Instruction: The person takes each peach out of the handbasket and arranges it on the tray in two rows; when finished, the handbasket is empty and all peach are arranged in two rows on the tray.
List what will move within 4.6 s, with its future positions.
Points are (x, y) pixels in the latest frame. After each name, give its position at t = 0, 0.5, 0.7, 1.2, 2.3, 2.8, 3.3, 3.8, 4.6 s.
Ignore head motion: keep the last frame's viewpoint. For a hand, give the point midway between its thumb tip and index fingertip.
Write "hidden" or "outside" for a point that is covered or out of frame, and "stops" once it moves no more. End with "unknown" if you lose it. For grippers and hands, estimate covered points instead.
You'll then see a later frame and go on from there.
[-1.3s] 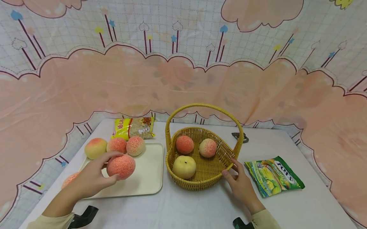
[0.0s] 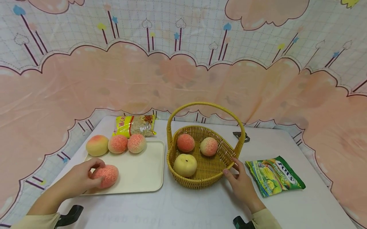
left hand: (102, 174) (105, 175) (105, 174) (106, 176) (103, 176) (112, 170) (145, 166) (183, 152) (207, 141)

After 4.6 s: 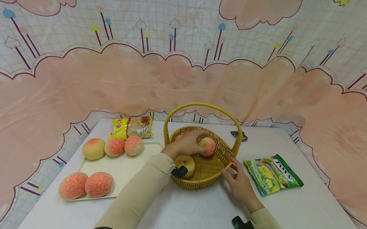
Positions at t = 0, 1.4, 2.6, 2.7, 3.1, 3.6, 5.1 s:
speckled pink and cream peach: (207, 147) (208, 148) (210, 146) (210, 148) (202, 155) (185, 158) (134, 169)
left hand: (205, 142) (210, 147) (208, 143) (207, 144) (200, 152) (184, 154) (133, 166)

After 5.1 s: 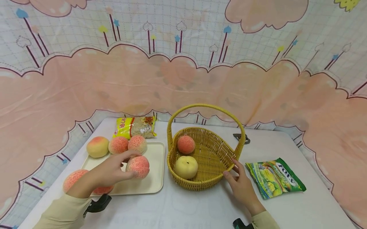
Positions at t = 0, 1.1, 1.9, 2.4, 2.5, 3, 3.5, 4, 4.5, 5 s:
speckled pink and cream peach: (138, 167) (130, 178) (129, 176) (127, 181) stops
left hand: (136, 164) (130, 173) (130, 175) (126, 178) (126, 179) (127, 179) (135, 171) (166, 165) (186, 161) (192, 162)

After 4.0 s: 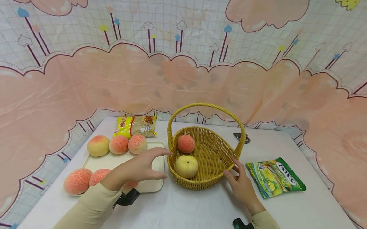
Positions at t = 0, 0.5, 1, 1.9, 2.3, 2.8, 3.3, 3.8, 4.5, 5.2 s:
yellow peach with red blush: (186, 167) (186, 167) (186, 166) (187, 166) (186, 166) (191, 165) (193, 166) (193, 166) (192, 163) (192, 161)
left hand: (166, 164) (186, 160) (192, 161) (193, 166) (193, 165) (194, 163) (193, 163) (193, 166) (194, 161) (191, 157)

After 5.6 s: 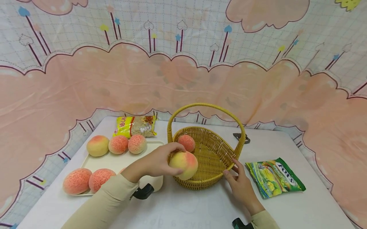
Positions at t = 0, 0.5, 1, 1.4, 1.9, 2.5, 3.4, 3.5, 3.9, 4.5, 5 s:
yellow peach with red blush: (183, 165) (160, 159) (147, 153) (153, 147) (155, 143) stops
left hand: (181, 161) (155, 155) (145, 148) (149, 144) (152, 141) (153, 140) stops

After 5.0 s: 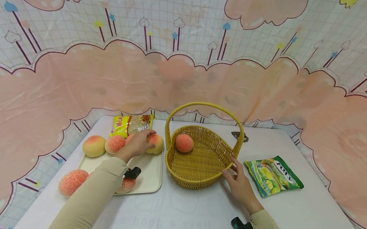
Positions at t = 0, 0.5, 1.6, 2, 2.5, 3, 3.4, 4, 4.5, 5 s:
left hand: (152, 139) (152, 137) (160, 144) (176, 147) (188, 143) (189, 142) (189, 141) (188, 144) (189, 146) (189, 147)

